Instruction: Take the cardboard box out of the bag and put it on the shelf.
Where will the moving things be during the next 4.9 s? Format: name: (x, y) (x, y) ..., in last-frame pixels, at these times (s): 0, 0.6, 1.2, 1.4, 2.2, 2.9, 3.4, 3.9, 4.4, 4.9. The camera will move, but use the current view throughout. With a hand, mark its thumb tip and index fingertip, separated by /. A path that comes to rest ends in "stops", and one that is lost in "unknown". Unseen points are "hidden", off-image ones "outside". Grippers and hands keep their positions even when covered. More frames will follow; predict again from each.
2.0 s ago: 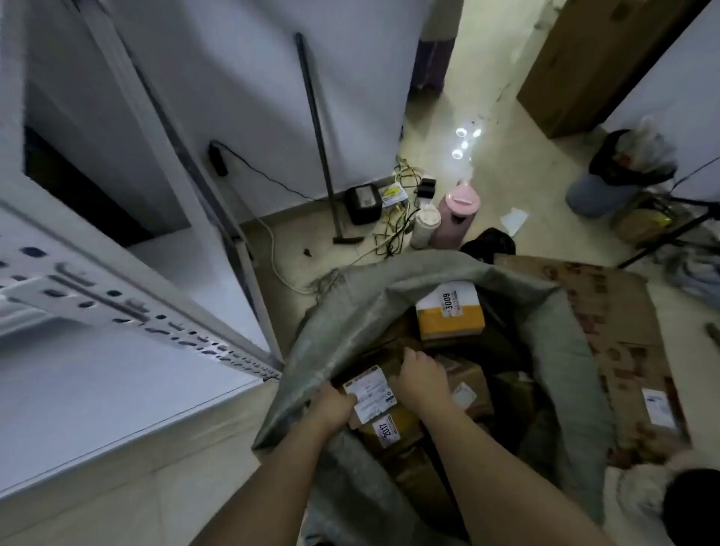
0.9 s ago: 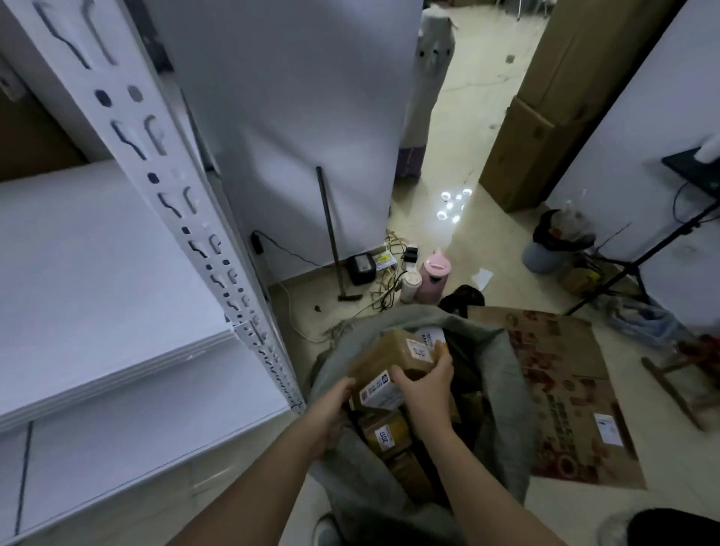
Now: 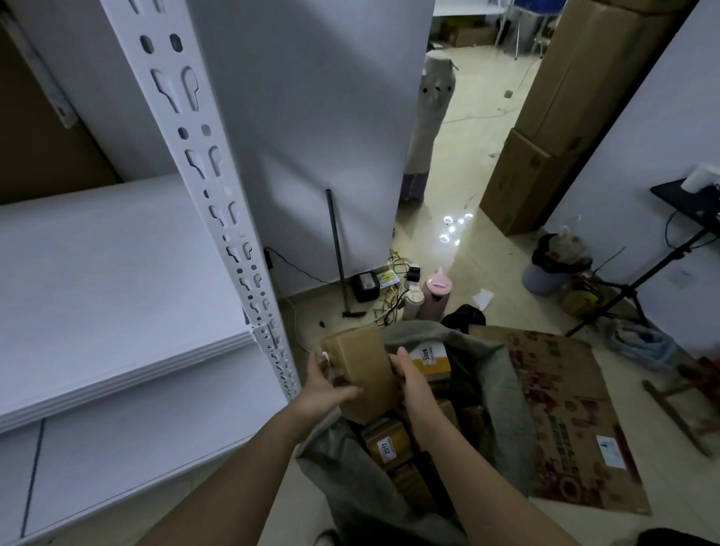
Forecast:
small cardboard box marked 6-1: (362, 371) (377, 360) (338, 389) (288, 416) outside hidden hidden hidden hidden hidden
left hand: (364, 392)/(326, 343) (364, 394)/(346, 328) (307, 364)/(329, 376) (258, 394)/(279, 399) outside unknown
right hand: (396, 348)/(375, 358) (396, 336)/(374, 344) (363, 358)/(344, 366) (313, 374)/(304, 370) outside unknown

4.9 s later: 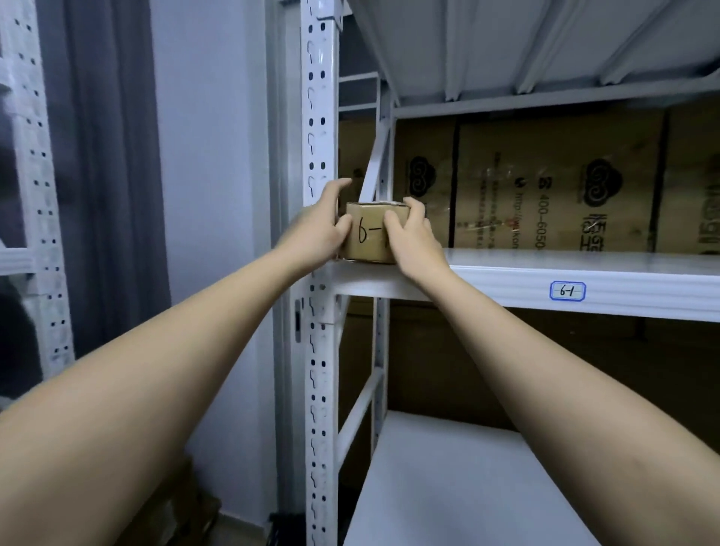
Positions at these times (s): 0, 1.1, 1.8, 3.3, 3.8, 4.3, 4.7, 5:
small cardboard box marked 6-1: (372, 232) (380, 237) (377, 233) (431, 248) hidden hidden hidden hidden
left hand: (349, 212)/(351, 179) (358, 248)/(352, 262) (347, 267)/(357, 257) outside/(669, 539) outside outside outside unknown
right hand: (393, 209)/(406, 195) (394, 222)/(399, 215) (393, 221)/(400, 210) outside outside outside unknown

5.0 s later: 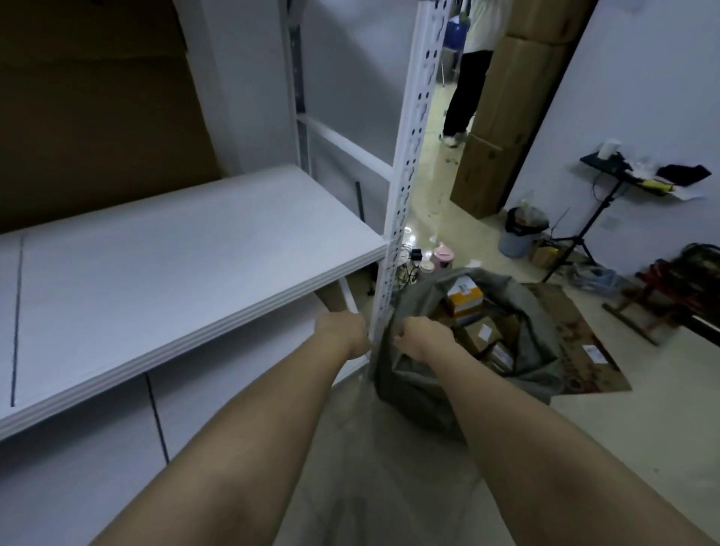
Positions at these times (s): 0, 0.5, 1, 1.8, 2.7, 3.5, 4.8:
larger taped cardboard box marked 6-1: (481, 333) (481, 333) (481, 333) (481, 333) (480, 322) (480, 268) (486, 259)
left hand: (368, 333)/(356, 323) (437, 300)/(426, 296) (463, 280)/(453, 275) (479, 300)/(466, 301) (474, 306)/(474, 313) (489, 254)/(458, 282) (464, 244)/(454, 262)
right hand: (395, 334)/(401, 338) (454, 302)/(457, 307) (483, 286)/(486, 292) (500, 301)/(502, 301) (486, 310)/(493, 310) (493, 280)/(483, 263) (499, 275)/(517, 236)

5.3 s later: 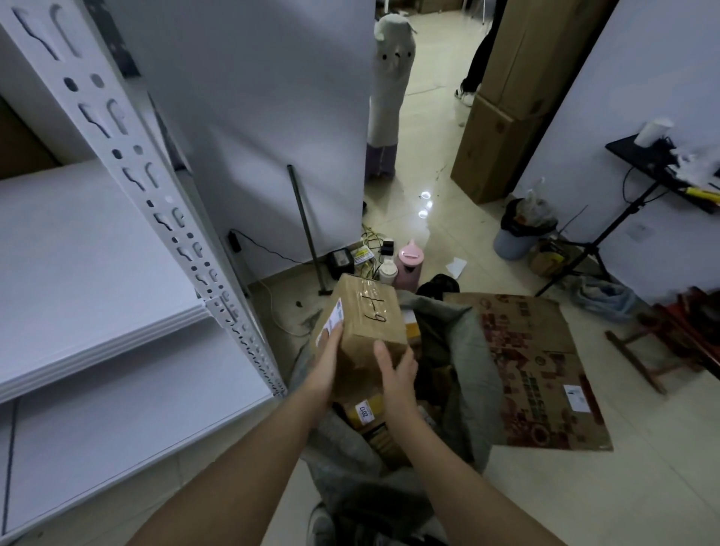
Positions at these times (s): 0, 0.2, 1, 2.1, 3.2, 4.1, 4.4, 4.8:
larger taped cardboard box marked 6-1: (362, 322) (362, 335) (294, 395) outside hidden hidden hidden hidden
left hand: (344, 318)/(344, 335) (335, 313)/(342, 321) (257, 367)/(271, 396) unknown
right hand: (369, 343)/(401, 334) (424, 329)/(386, 345) (332, 357)/(322, 373) unknown

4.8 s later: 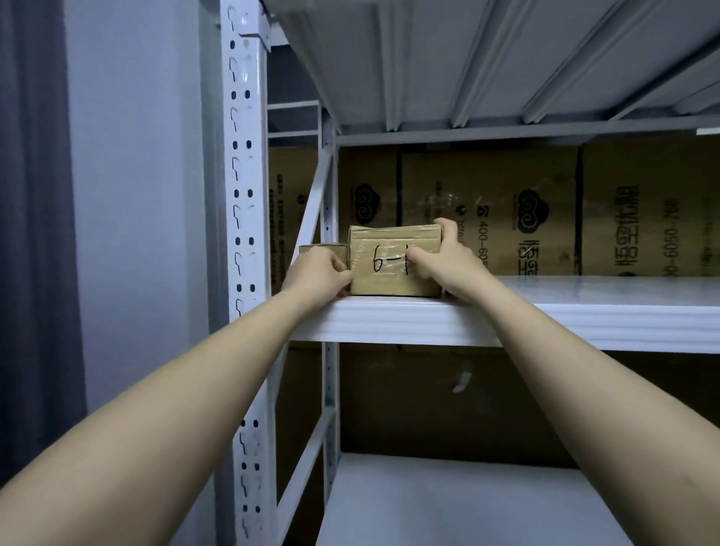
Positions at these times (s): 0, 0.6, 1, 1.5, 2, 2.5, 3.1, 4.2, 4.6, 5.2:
left hand: (351, 269)/(351, 282) (330, 265)/(336, 237) (330, 264)/(336, 236) (331, 267)/(338, 231) (388, 277)/(389, 262) (719, 526)/(685, 486) outside unknown
right hand: (409, 248)/(435, 220) (402, 250)/(426, 220) (402, 251)/(425, 223) (401, 250)/(432, 228) (470, 257)/(459, 262) outside outside unknown

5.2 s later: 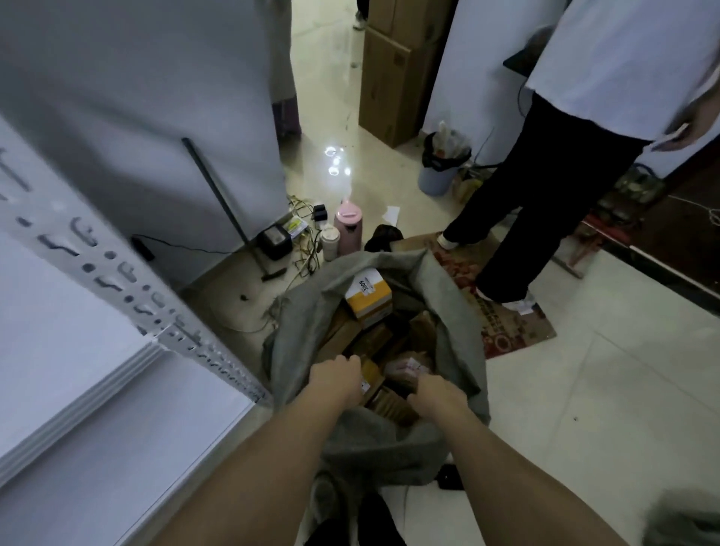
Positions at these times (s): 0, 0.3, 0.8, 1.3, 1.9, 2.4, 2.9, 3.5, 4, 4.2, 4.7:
cardboard box with white tape marked 6-1: (407, 369) (407, 369) (403, 366) (393, 344) (369, 298) (289, 332) outside hidden hidden hidden hidden
left hand: (360, 384)/(354, 362) (380, 366)/(373, 343) (385, 369)/(383, 349) (388, 343)/(367, 340) (346, 277)/(362, 301) (255, 323)/(277, 351) outside unknown
right hand: (411, 388)/(416, 376) (412, 369)/(418, 349) (417, 380)/(424, 347) (395, 360)/(404, 317) (375, 296)/(384, 251) (304, 290)/(294, 328) outside unknown

